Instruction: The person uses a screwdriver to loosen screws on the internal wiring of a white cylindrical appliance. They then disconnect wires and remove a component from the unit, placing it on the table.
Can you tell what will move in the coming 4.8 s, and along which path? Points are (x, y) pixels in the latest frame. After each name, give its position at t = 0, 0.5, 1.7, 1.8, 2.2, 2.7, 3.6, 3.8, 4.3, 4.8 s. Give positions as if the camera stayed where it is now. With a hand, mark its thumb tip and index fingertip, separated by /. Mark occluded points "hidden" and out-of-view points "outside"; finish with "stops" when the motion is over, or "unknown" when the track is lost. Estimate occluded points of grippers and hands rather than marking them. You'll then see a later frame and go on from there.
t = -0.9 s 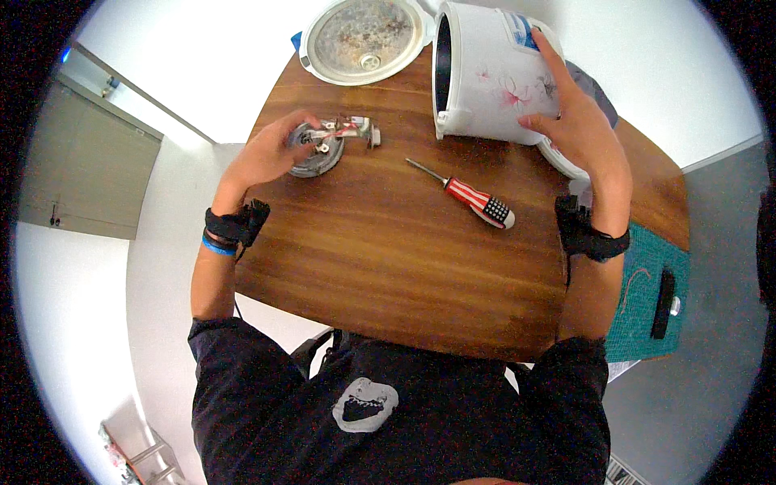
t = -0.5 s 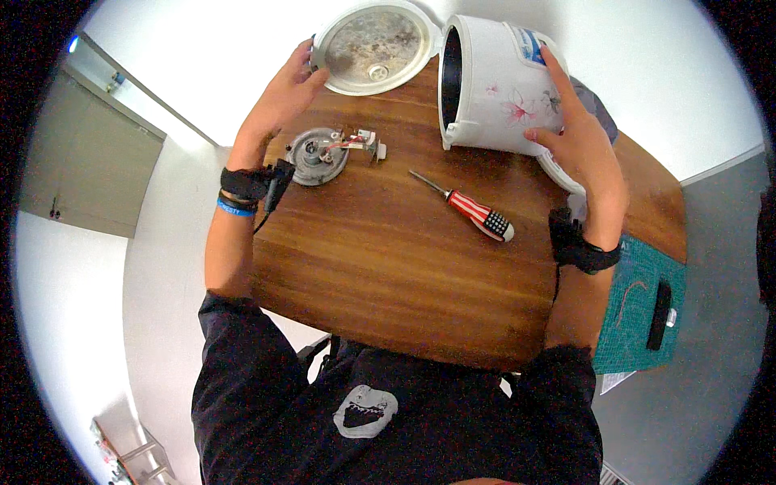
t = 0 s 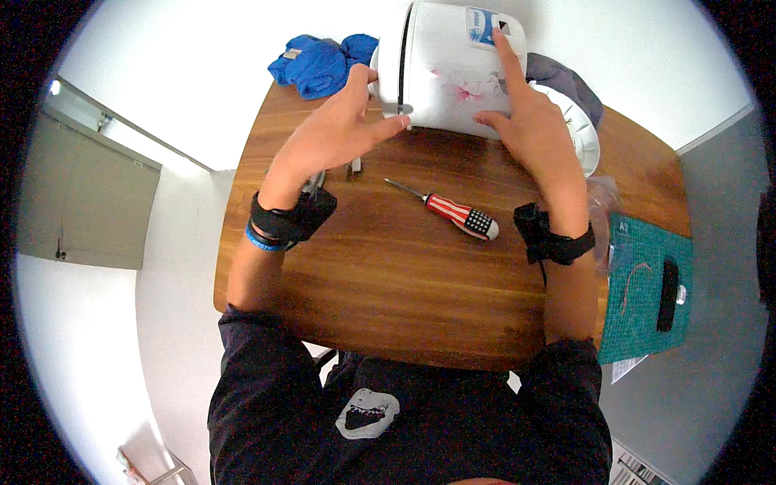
white rice cooker with hinged lid: (453, 68) (448, 66) (441, 86) (442, 86) (443, 86) (452, 79) (448, 71) (446, 75) stops
stars-and-stripes screwdriver: (451, 211) (451, 211) (444, 203) (444, 209) (441, 201) (446, 182) stops
left hand: (403, 121)/(376, 86) (410, 116)/(374, 81) (408, 133)/(416, 38) (406, 130)/(418, 37) (408, 125)/(421, 29) (408, 121)/(421, 34) (355, 93)/(394, 31) (355, 92)/(395, 30) (353, 105)/(394, 32) (356, 104)/(392, 36)
right hand: (481, 114)/(498, 35) (464, 115)/(494, 36) (451, 208)/(446, 181) (450, 219)/(444, 200) (458, 215)/(448, 205) (470, 202)/(447, 186) (455, 213)/(441, 190) (461, 215)/(443, 191) (469, 212)/(446, 189) (470, 221)/(441, 196)

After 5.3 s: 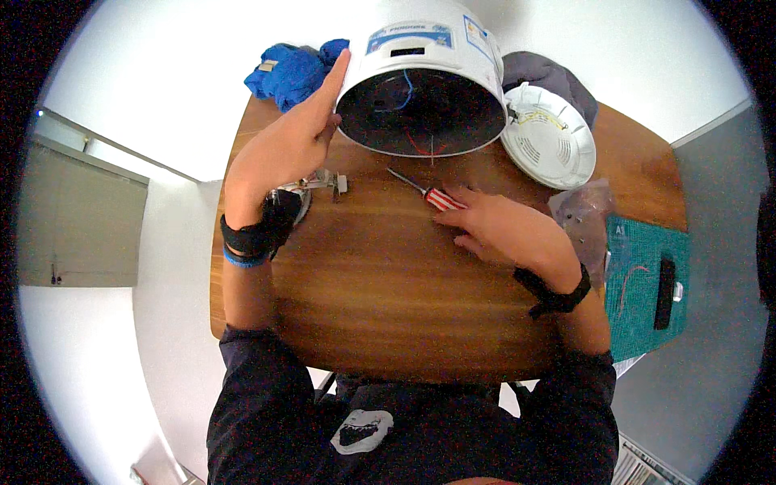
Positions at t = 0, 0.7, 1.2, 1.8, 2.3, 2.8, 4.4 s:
white rice cooker with hinged lid: (422, 75) (432, 80) (450, 85) stops
stars-and-stripes screwdriver: (443, 200) (460, 212) (460, 212) (460, 212) (460, 212) (460, 212) hidden
round metal heating plate with switch assembly: (298, 194) (298, 194) (298, 194) (332, 202) (398, 219) (406, 217) (399, 242)
dark gray cloth: (550, 75) (550, 75) (550, 75) (550, 75) (550, 75) (540, 67) (530, 171)
left hand: (337, 117)/(351, 54) (364, 112)/(376, 49) (332, 178)/(343, 125) (356, 230)/(384, 216) (416, 261)/(449, 252) (446, 236)/(473, 206) (440, 226)/(455, 196)
right hand: (464, 237)/(443, 214) (491, 181)/(496, 142) (493, 246)/(480, 210) (501, 271)/(490, 230) (537, 222)/(536, 197) (545, 78)/(542, 57) (490, 252)/(472, 204)

